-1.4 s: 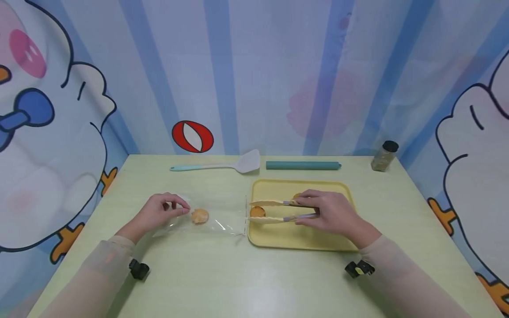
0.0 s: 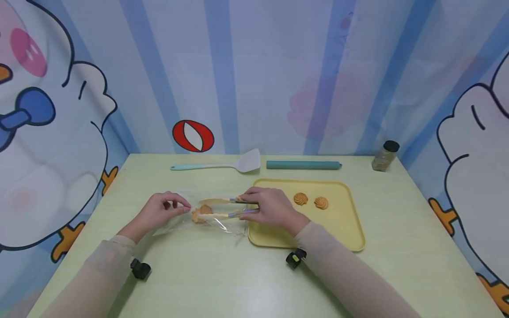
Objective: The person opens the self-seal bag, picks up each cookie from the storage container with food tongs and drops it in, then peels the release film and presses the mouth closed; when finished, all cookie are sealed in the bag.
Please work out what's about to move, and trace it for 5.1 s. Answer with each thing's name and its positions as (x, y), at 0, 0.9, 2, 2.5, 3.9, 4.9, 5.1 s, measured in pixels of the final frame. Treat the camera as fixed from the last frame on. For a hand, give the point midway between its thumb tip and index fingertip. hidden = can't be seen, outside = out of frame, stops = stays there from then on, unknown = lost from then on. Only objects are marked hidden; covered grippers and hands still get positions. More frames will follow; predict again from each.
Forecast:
yellow food tongs: (236, 208) (267, 206) (331, 202) (332, 202) (291, 211) (246, 216) (241, 216)
round golden cookie: (301, 199) (301, 199) (301, 199) (302, 197) (258, 208) (215, 218) (210, 218)
right hand: (240, 205) (270, 205) (330, 201) (331, 201) (293, 210) (250, 212) (246, 212)

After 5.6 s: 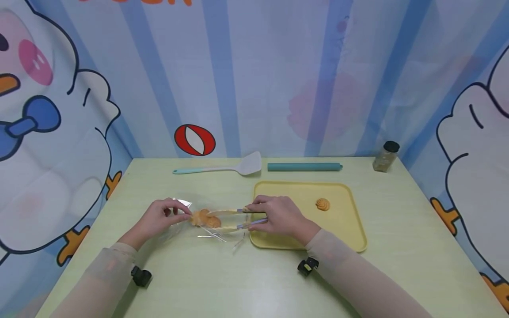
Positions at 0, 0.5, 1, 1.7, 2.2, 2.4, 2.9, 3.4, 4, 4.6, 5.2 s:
yellow food tongs: (243, 219) (262, 217) (309, 209) (351, 209) (355, 211) (355, 210) (351, 212) (333, 214) (294, 217) (264, 218) (243, 215)
round golden cookie: (322, 204) (322, 204) (322, 204) (322, 204) (323, 205) (323, 204) (319, 205) (300, 208) (260, 216) (232, 221) (215, 217)
right hand: (247, 215) (265, 215) (310, 209) (349, 208) (354, 210) (353, 210) (350, 211) (334, 213) (295, 216) (267, 216) (249, 212)

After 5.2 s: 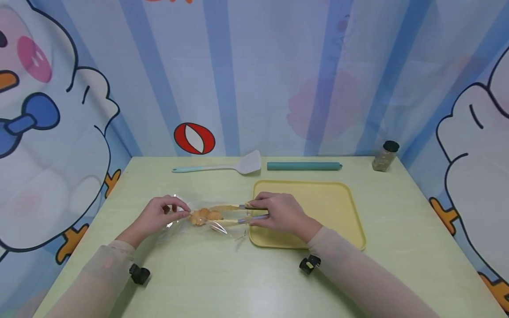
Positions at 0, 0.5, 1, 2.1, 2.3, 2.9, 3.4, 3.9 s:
yellow food tongs: (243, 214) (242, 212) (263, 213) (368, 206) (381, 205) (395, 211) (399, 215) (400, 216)
right hand: (249, 211) (249, 210) (267, 211) (365, 206) (375, 206) (388, 211) (392, 214) (395, 209)

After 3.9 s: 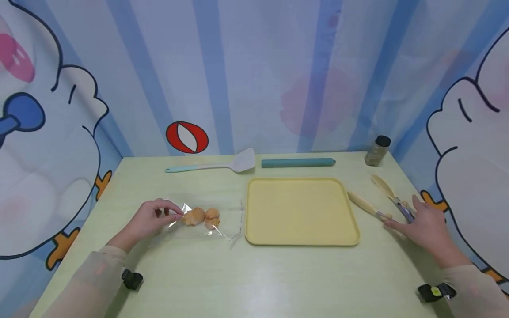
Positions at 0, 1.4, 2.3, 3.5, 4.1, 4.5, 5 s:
round golden cookie: (190, 219) (190, 219) (190, 219) (181, 225) stops
round golden cookie: (198, 215) (198, 215) (198, 215) (188, 220) stops
round golden cookie: (212, 223) (212, 223) (212, 223) (203, 227) stops
left hand: (188, 211) (176, 207) (214, 204) (217, 208) (219, 206) stops
right hand: (388, 204) (247, 200) (234, 198) (232, 201) stops

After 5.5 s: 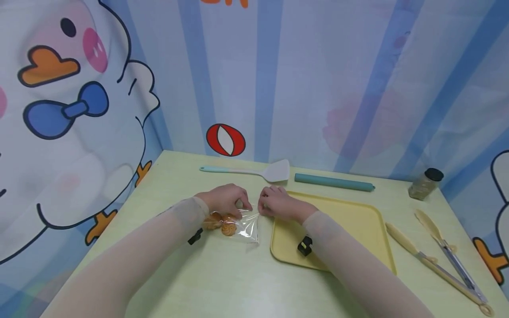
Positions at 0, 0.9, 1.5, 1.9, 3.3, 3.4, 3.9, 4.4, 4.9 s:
thin release film strip: (258, 229) (259, 228) (258, 228) (259, 227) (273, 238) (275, 241) (281, 250) (287, 267) (285, 294)
right hand: (261, 207) (260, 207) (261, 208) (265, 207) (289, 234) (292, 237) (300, 253) (307, 274) (313, 290)

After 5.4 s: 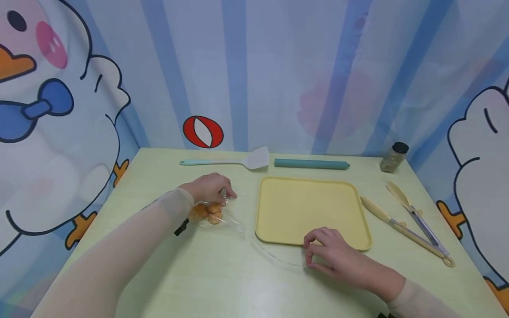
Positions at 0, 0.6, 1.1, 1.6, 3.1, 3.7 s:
clear self-seal bag: (216, 216) (216, 216) (216, 216) (215, 215) (213, 202) (206, 204)
round golden cookie: (215, 217) (214, 217) (215, 218) (214, 218) (219, 205) (216, 210)
left hand: (234, 198) (233, 198) (233, 198) (233, 196) (218, 180) (209, 176)
right hand: (304, 258) (309, 253) (309, 250) (289, 239) (243, 207) (234, 194)

